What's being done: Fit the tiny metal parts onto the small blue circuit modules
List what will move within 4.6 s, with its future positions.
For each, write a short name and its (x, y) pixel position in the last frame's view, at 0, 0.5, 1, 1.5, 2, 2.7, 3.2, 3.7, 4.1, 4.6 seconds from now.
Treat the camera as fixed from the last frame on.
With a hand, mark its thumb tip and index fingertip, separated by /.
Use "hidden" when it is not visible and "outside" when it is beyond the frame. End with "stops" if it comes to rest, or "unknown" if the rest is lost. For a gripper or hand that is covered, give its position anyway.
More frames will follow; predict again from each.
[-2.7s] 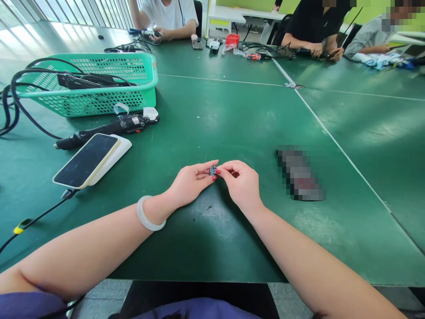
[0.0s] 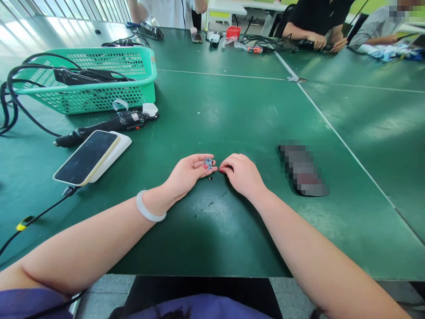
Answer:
small blue circuit module: (209, 163) (213, 168) (210, 169) (202, 158) (206, 163) (207, 164) (209, 167) (216, 176) (216, 178) (205, 159)
tiny copper contact: hidden hidden hidden hidden (211, 180) (214, 175) (216, 172) (219, 175) (219, 177) (216, 178)
left hand: (211, 166)/(214, 158) (217, 174)/(213, 166) (218, 173)/(213, 165) (206, 160)/(200, 155) (212, 167)/(208, 158) (212, 169)/(208, 160) (213, 172)/(209, 164) (221, 177)/(223, 171) (222, 180)/(224, 175) (209, 162)/(207, 156)
right hand: (221, 167)/(220, 172) (220, 164)/(217, 170) (214, 165)/(213, 170) (211, 177)/(209, 180) (223, 168)/(218, 173) (214, 178)/(214, 184) (222, 169)/(218, 175) (225, 169)/(219, 177) (221, 173)/(220, 179) (220, 174)/(217, 172)

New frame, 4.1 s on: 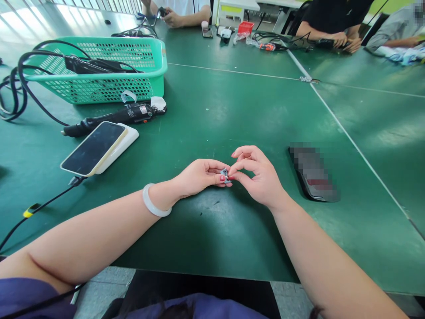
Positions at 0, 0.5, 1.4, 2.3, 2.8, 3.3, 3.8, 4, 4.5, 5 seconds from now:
small blue circuit module: (225, 176) (214, 156) (219, 164) (221, 165) (220, 164) (219, 165) stops
tiny rectangular silver clamp: hidden hidden hidden (236, 175) (242, 170) (230, 168) (233, 169) (230, 167) (231, 169) (223, 167)
left hand: (232, 178)/(233, 173) (218, 159)/(216, 152) (226, 170)/(219, 162) (226, 169)/(221, 161) (227, 168)/(220, 159) (226, 169)/(220, 160) (225, 170)/(221, 161) (226, 170)/(221, 161) (224, 172)/(221, 163) (224, 174)/(222, 165)
right hand: (231, 171)/(229, 177) (228, 172)/(225, 170) (229, 164)/(229, 169) (239, 171)/(237, 178) (247, 167)/(238, 172) (242, 168)/(235, 165) (235, 165)/(231, 172) (234, 164)/(229, 168) (238, 166)/(235, 172) (228, 166)/(224, 170)

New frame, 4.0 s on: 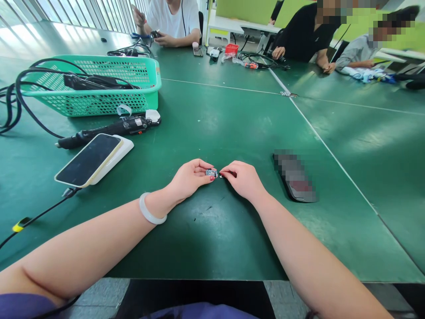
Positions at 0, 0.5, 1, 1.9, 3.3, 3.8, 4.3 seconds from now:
right hand: (225, 172)/(220, 176) (228, 173)/(226, 179) (219, 174)/(216, 178) (219, 174)/(215, 178) (220, 175)/(214, 175) (218, 176)/(214, 175) (214, 174)/(211, 173)

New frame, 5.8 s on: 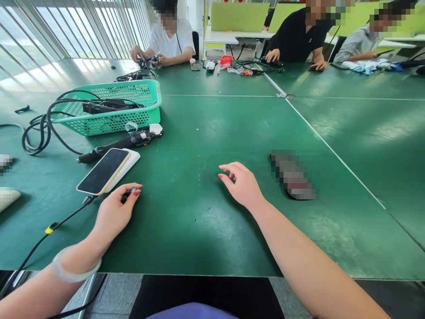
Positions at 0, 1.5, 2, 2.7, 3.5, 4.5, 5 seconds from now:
small blue circuit module: (134, 191) (199, 175) (207, 179) (208, 180) (207, 180) (199, 172) (202, 176)
left hand: (141, 190)/(142, 187) (203, 179)/(204, 170) (208, 184)/(211, 173) (210, 187)/(214, 174) (211, 186)/(212, 171) (200, 172)/(201, 169) (204, 177)/(206, 171)
right hand: (221, 174)/(218, 170) (216, 176)/(213, 176) (212, 178)/(211, 176) (210, 180)/(212, 184) (210, 178)/(211, 181) (216, 178)/(213, 183) (215, 178)/(213, 182)

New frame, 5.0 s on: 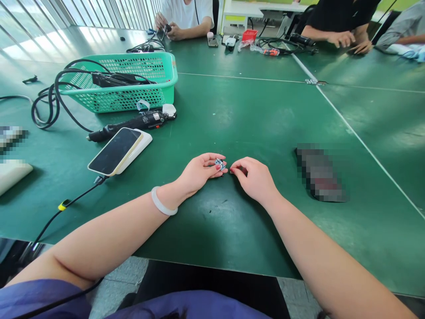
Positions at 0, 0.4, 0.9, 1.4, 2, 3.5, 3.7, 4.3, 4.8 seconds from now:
small blue circuit module: (220, 164) (225, 168) (225, 167) (217, 159) (222, 166) (225, 172) (225, 172) (214, 156) (220, 160)
tiny dark screw: hidden hidden hidden hidden (229, 167) hidden (217, 193) (224, 177) (229, 165)
left hand: (223, 166)/(224, 159) (227, 174)/(227, 166) (225, 169)/(225, 163) (217, 161)/(216, 155) (224, 169)/(221, 162) (230, 169)/(226, 170) (230, 170)/(226, 171) (211, 154)/(213, 150) (220, 162)/(220, 156)
right hand: (233, 168)/(231, 173) (232, 165)/(230, 168) (235, 163)/(228, 164) (226, 172)/(223, 176) (234, 166)/(230, 170) (227, 170)/(230, 175) (226, 170)/(228, 175) (196, 210)/(193, 205) (232, 167)/(227, 168)

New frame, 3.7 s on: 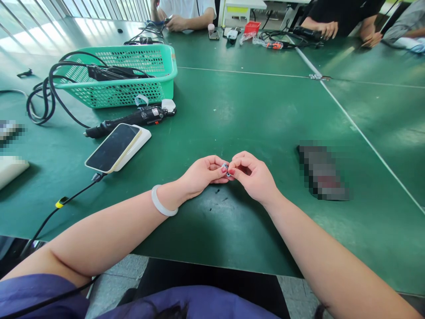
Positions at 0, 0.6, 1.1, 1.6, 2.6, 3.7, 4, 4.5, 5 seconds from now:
small blue circuit module: (226, 169) (214, 153) (221, 157) (222, 161) (216, 158) (223, 165) (220, 161) (219, 160) (223, 165)
tiny dark screw: (218, 191) (224, 175) (230, 162) (226, 162) hidden hidden hidden hidden hidden
left hand: (231, 167)/(227, 168) (212, 151)/(213, 147) (220, 159)/(221, 153) (226, 164)/(224, 157) (217, 160)/(218, 154) (225, 166)/(223, 161) (220, 164)/(222, 155) (221, 163)/(223, 156) (227, 170)/(225, 161)
right hand: (227, 168)/(229, 173) (196, 208)/(192, 203) (233, 164)/(228, 165) (233, 163)/(226, 164) (224, 169)/(224, 174) (241, 162)/(233, 165) (235, 170)/(233, 173) (238, 169)/(236, 175) (243, 162)/(239, 167)

